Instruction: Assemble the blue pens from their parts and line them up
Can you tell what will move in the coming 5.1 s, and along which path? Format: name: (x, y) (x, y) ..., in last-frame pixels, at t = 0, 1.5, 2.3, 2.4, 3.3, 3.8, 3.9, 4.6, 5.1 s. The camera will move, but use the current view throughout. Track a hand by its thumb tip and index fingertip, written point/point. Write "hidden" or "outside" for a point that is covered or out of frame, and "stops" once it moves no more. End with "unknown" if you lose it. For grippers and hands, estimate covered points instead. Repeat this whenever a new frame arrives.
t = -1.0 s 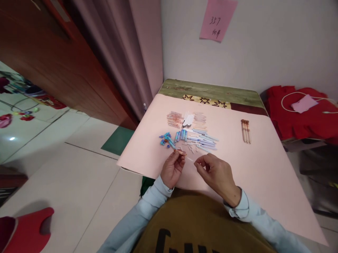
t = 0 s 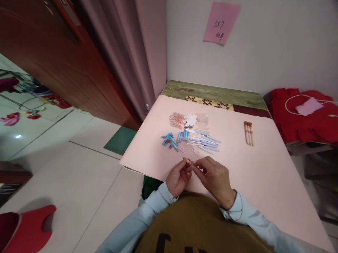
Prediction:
left hand: (186, 159)/(188, 160) (181, 156)/(183, 156) (188, 158)/(190, 159) (188, 159)/(190, 160) (183, 155)/(184, 154) (184, 157)/(184, 156) (184, 158)/(184, 156) stops
right hand: (193, 165)/(196, 167) (193, 157)/(194, 155) (198, 165)/(195, 161) (198, 165)/(195, 161) (211, 155)/(210, 155) (218, 150)/(218, 149) (218, 150)/(216, 149) (191, 163)/(189, 161) (209, 148)/(208, 147)

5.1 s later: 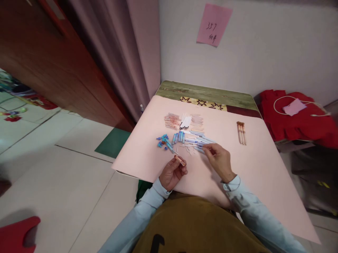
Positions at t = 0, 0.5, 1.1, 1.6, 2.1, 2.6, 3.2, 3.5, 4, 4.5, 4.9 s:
right hand: (205, 149)/(204, 148) (171, 142)/(170, 143) (164, 140)/(164, 140) (196, 163)/(194, 162) (214, 143)/(211, 142) (211, 143)/(210, 143) (210, 144)/(208, 144) (212, 144)/(211, 144) (215, 142)/(213, 139) (217, 140)/(214, 139) (218, 141)/(215, 138)

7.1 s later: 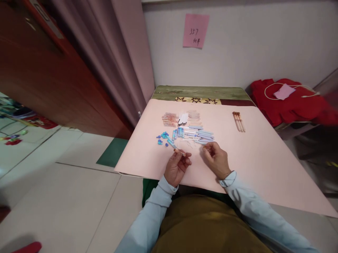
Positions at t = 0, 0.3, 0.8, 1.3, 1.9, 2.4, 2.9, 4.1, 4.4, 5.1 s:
translucent peach lower pen barrel: hidden hidden hidden hidden hidden (195, 125) (195, 124) (188, 138) (191, 133) (211, 150)
left hand: (181, 152)/(183, 153) (183, 152)/(183, 153) (184, 153)/(185, 154) (184, 153)/(185, 152) (184, 152)/(184, 153) (183, 152)/(184, 152) (183, 152)/(184, 152) (183, 152)/(184, 152) (183, 152)/(183, 152) (176, 151)/(176, 149)
right hand: (204, 149)/(206, 148) (203, 149)/(202, 147) (201, 150)/(200, 148) (201, 150)/(199, 148) (204, 147)/(202, 144) (202, 125)/(202, 124) (201, 125)/(201, 124) (192, 140)/(192, 139) (194, 135)/(193, 134) (217, 151)/(213, 155)

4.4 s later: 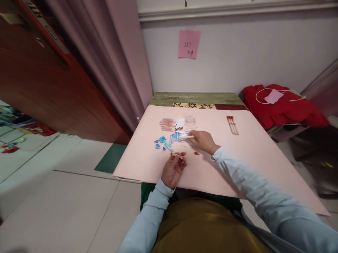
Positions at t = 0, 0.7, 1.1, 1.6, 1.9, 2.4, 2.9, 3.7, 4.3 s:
translucent peach lower pen barrel: (187, 137) (205, 153) (209, 169) (206, 168) (203, 167) (196, 165) (204, 158) (194, 165) (196, 165)
left hand: (179, 156)/(179, 155) (173, 155)/(173, 153) (173, 154)/(173, 154) (173, 155)/(176, 154) (173, 155)/(175, 154) (175, 156)/(179, 154) (177, 154)/(180, 156) (181, 156)/(182, 157) (186, 159)/(185, 158)
right hand: (190, 139)/(189, 138) (210, 154)/(207, 157) (215, 171)/(215, 179) (209, 169)/(209, 175) (206, 169)/(206, 172) (197, 168)/(198, 168) (208, 163)/(207, 163) (195, 166)/(195, 166) (197, 167)/(199, 168)

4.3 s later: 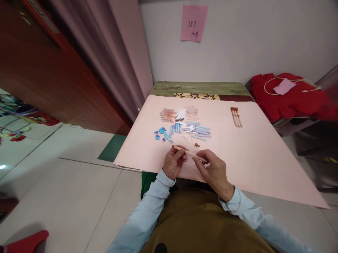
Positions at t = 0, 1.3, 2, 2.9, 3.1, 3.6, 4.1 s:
peach patterned upper pen barrel: (180, 149) (180, 148) (178, 147) (181, 149) (182, 150) (184, 151) (189, 149)
left hand: (185, 150)/(184, 149) (186, 151)/(185, 149) (185, 149)/(185, 149) (187, 151)/(188, 152) (188, 152)/(189, 154) (191, 153)/(190, 156) (193, 151)/(192, 153)
right hand: (196, 158)/(198, 159) (199, 158)/(198, 166) (197, 159)/(198, 162) (193, 161)/(197, 165) (197, 158)/(196, 167) (193, 163)/(196, 165) (202, 159)/(200, 168)

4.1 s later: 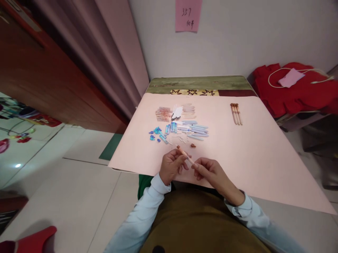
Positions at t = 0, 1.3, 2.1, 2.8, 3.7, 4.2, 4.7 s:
peach patterned upper pen barrel: (183, 152) (195, 148) (189, 145) (194, 135) (241, 108) stops
brown pen topper: (193, 145) (186, 142) (182, 137) (189, 126) (241, 100) (238, 102) (238, 101)
translucent peach lower pen barrel: (192, 162) (207, 156) (198, 154) (200, 144) (243, 117) (241, 118) (240, 118)
left hand: (186, 154)/(187, 156) (186, 143)/(187, 137) (182, 137)/(181, 136) (188, 123)/(191, 123) (188, 155)/(190, 153) stops
right hand: (195, 164)/(195, 172) (209, 158)/(206, 157) (198, 157)/(198, 158) (201, 147)/(200, 149) (245, 114)/(244, 117) (244, 114)/(242, 116) (249, 109)/(248, 111)

